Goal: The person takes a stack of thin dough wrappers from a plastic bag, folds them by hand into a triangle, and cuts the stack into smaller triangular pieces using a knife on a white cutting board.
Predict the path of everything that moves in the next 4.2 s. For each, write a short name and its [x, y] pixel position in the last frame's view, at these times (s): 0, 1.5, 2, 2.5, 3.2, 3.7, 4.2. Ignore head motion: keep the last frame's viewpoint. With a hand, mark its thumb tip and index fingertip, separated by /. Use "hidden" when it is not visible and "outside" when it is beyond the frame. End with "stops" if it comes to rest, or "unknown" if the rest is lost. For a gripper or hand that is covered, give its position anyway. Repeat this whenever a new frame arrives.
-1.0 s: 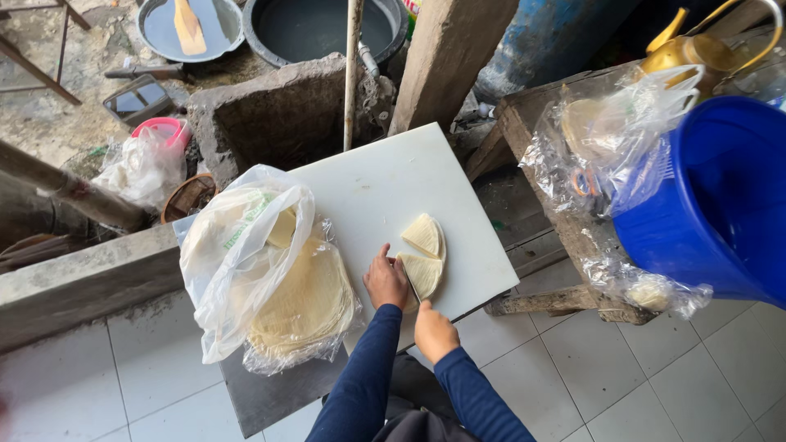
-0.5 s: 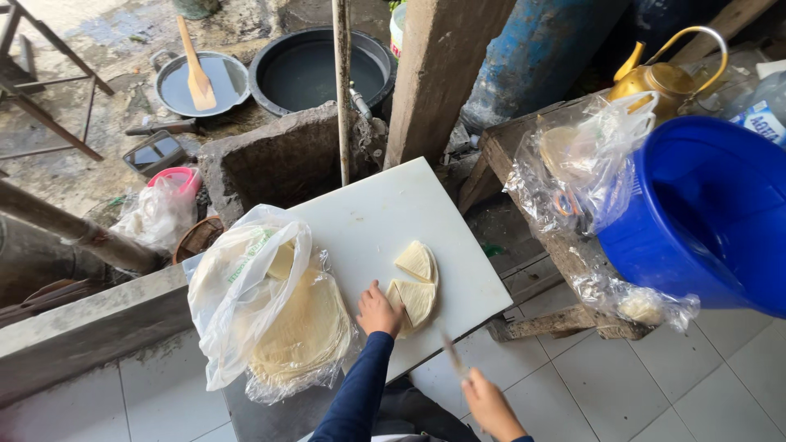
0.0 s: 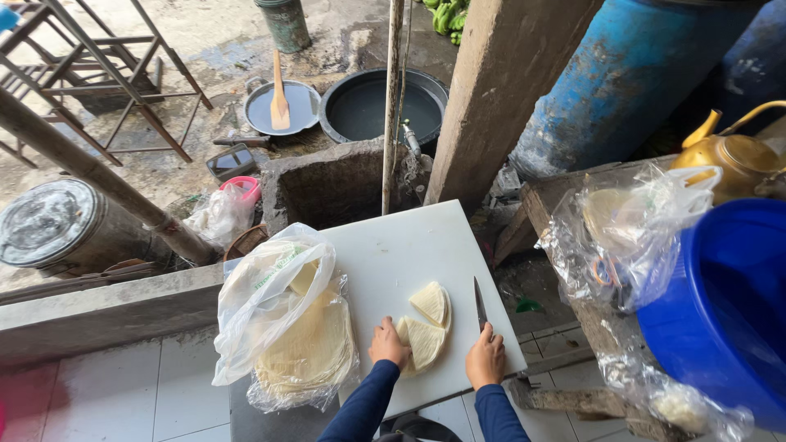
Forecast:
kitchen knife with metal handle: [481, 316] [460, 313] stops
triangular stack of dough wrappers: [403, 341] [386, 349] [382, 339] [376, 338] [388, 346] stops
triangular stack of dough wrappers: [425, 343] [418, 346] [417, 340] [389, 353] hidden hidden hidden
left hand: [409, 349]/[391, 319] [390, 342]/[377, 318] [382, 333]/[371, 309] [385, 320]/[370, 307] [392, 335]/[375, 309] [393, 337]/[374, 312] [389, 331]/[372, 312]
right hand: [477, 340]/[489, 322] [405, 334]/[416, 330] [414, 334]/[419, 322] [385, 338]/[389, 333] [413, 314]/[415, 290] [433, 329]/[423, 298] [434, 330]/[429, 303]

